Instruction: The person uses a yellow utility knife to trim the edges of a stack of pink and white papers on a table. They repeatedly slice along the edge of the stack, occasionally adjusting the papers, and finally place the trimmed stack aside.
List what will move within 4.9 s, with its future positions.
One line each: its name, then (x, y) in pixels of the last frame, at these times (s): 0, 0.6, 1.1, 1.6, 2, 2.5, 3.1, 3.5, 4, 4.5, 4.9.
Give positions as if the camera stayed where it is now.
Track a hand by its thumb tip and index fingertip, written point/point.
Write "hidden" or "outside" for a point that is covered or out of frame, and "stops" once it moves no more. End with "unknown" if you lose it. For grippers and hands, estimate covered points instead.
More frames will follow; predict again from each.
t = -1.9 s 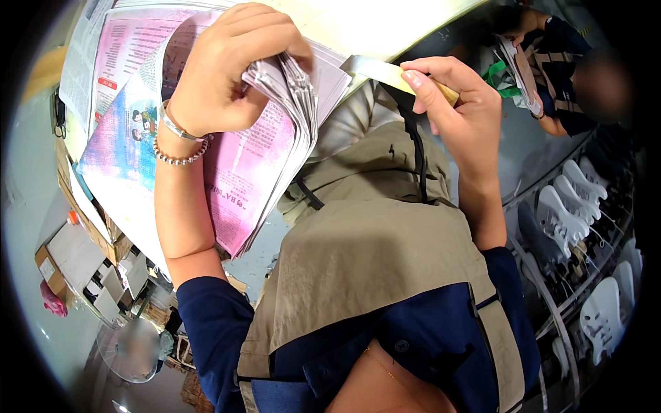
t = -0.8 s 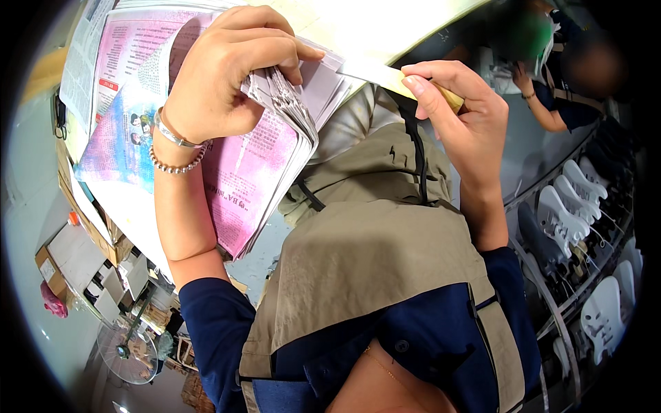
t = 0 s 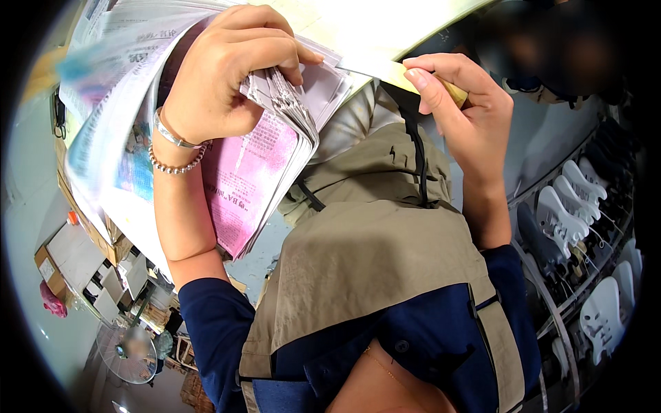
yellow utility knife: (400, 75) (379, 42) (351, 89) (262, 244) (412, 102) (396, 79) (389, 57) (398, 54) (388, 51) (390, 43) (392, 35)
stack of pink and white papers: (254, 145) (256, 143) (254, 145) (222, 159) (248, 143) (254, 141) (255, 143) (257, 144) stops
left hand: (273, 129)/(277, 74) (277, 113)/(284, 72) (281, 96)/(282, 72) (202, 65)/(228, 56) (264, 97)/(280, 73) (282, 113)/(281, 78) (268, 120)/(278, 78) (278, 127)/(277, 80) (283, 128)/(278, 80) (277, 126)/(279, 78) (276, 123)/(282, 76)
right hand: (413, 73)/(408, 65) (370, 29)/(374, 37) (347, 81)/(350, 82) (265, 247)/(266, 236) (424, 101)/(414, 95) (409, 74)/(402, 69) (396, 52)/(396, 48) (407, 47)/(406, 44) (396, 44)/(395, 41) (393, 30)/(393, 31) (391, 24)/(394, 27)

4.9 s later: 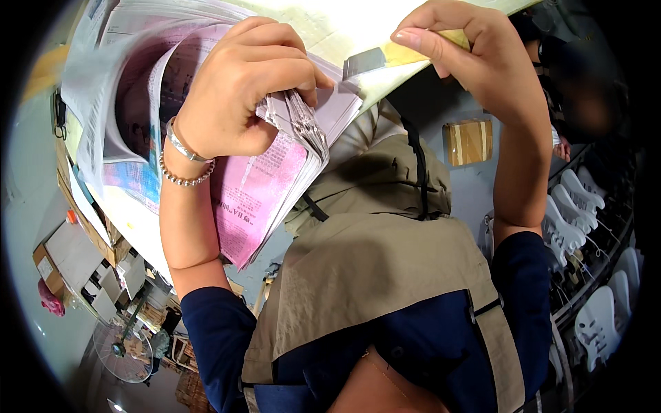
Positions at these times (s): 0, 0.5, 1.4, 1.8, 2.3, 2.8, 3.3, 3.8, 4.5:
yellow utility knife: (398, 54) (399, 61) (395, 60) (396, 61) (395, 63) (391, 68) (382, 67) (363, 96) (291, 244)
stack of pink and white papers: (263, 163) (266, 164) (266, 165) (265, 165) (265, 165) (265, 165) (265, 163) (260, 164) (239, 171)
left hand: (280, 142)/(286, 93) (274, 128)/(285, 93) (280, 136)/(287, 94) (276, 134)/(286, 95) (277, 133)/(285, 94) (269, 122)/(301, 89) (276, 128)/(287, 93) (271, 130)/(288, 91) (226, 93)/(247, 67)
right hand: (398, 44)/(400, 44) (398, 46)/(403, 51) (398, 50)/(401, 46) (400, 51)/(404, 47) (399, 54)/(403, 50) (394, 56)/(395, 56) (376, 55)/(386, 58) (357, 87)/(359, 90) (294, 248)/(294, 236)

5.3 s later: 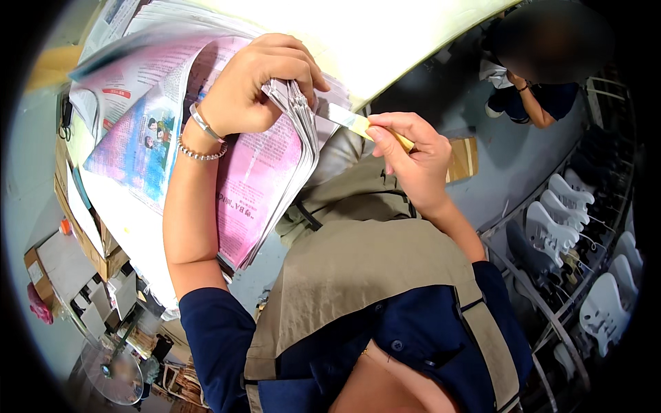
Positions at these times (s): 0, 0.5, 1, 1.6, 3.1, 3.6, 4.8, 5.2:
yellow utility knife: (362, 126) (371, 117) (357, 131) (355, 135) stops
stack of pink and white papers: (262, 153) (257, 166) (249, 158) (255, 166) stops
left hand: (268, 115)/(291, 101) (256, 130)/(279, 113) (249, 126)/(259, 116) (272, 161)/(253, 126) (261, 137)/(268, 125) (279, 143)/(277, 127) (286, 139)/(276, 125) (294, 137)/(280, 122)
right hand: (373, 130)/(368, 118) (377, 121)/(374, 114) (362, 129)/(360, 124) (363, 134)/(357, 129) (357, 134)/(351, 128) stops

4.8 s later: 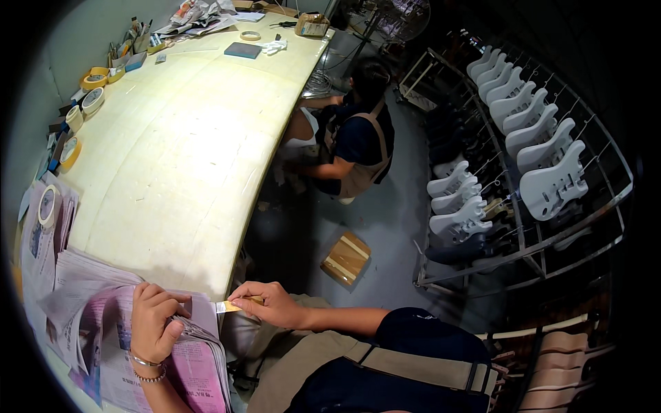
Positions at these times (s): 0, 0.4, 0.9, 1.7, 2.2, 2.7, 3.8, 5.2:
yellow utility knife: (233, 305) (233, 305) (234, 305) (239, 271) (234, 280) (231, 280) (230, 280) (224, 297)
left hand: (186, 325)/(181, 319) (190, 322)/(182, 317) (188, 324)/(182, 317) (184, 322)/(180, 312) (182, 323)/(179, 313) (180, 325)/(178, 313) (181, 325)/(179, 312) (174, 313)/(177, 308)
right hand: (236, 301)/(231, 300) (236, 302)/(231, 301) (237, 302)/(231, 300) (243, 265)/(238, 264) (235, 274)/(233, 272) (232, 274)/(230, 274) (232, 274)/(229, 273) (217, 292)/(222, 294)

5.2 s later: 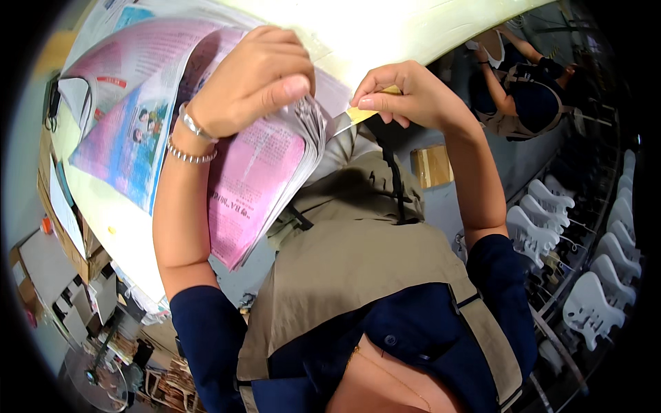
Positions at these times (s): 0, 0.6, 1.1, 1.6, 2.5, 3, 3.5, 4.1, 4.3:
yellow utility knife: (360, 113) (259, 247) (403, 113) (393, 109) (398, 99) (388, 90) (380, 78) (373, 95) (359, 114)
stack of pink and white papers: (259, 150) (248, 163) (271, 147) (271, 143) (267, 142) (266, 143) (269, 142) (273, 139) (268, 145)
left hand: (307, 85)/(295, 87) (220, 5)/(279, 74) (326, 79)/(315, 82) (311, 91)/(296, 92) (301, 95)/(290, 95) (305, 95)/(293, 96) (310, 97)/(299, 95) (316, 89)/(308, 88) (309, 79)/(304, 83)
right hand: (358, 102)/(358, 108) (260, 257)/(259, 244) (413, 110)/(407, 103) (403, 107)/(396, 101) (408, 93)/(399, 89) (392, 79)/(389, 81) (371, 65)/(379, 65) (364, 81)/(367, 87) (356, 102)/(357, 108)

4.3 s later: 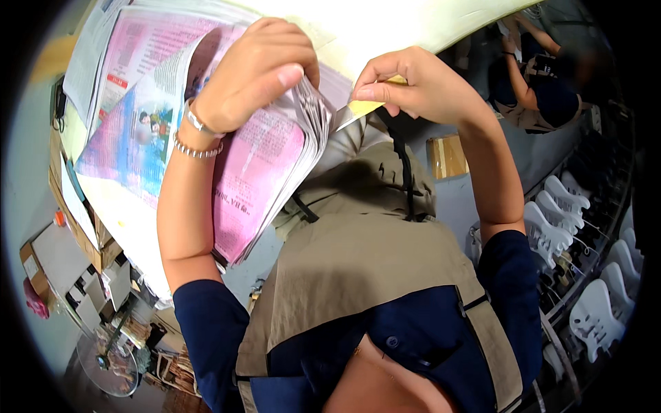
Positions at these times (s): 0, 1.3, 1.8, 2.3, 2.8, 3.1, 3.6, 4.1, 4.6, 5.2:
yellow utility knife: (362, 106) (387, 112) (391, 104) (391, 100) (387, 99) (383, 101) (384, 101) (384, 98) (383, 102) (388, 98)
left hand: (300, 74)/(301, 76) (293, 54)/(296, 91) (281, 62)/(287, 92) (300, 89)/(291, 87) (303, 93)/(289, 87) (296, 93)/(284, 89) (295, 96)/(283, 92) (294, 99)/(283, 91) stops
right hand: (358, 94)/(361, 100) (395, 109)/(391, 102) (401, 103)/(396, 96) (403, 97)/(397, 93) (397, 99)/(391, 91) (395, 101)/(390, 91) (397, 99)/(390, 92) (397, 97)/(391, 90) (394, 101)/(388, 93) (401, 96)/(394, 88)

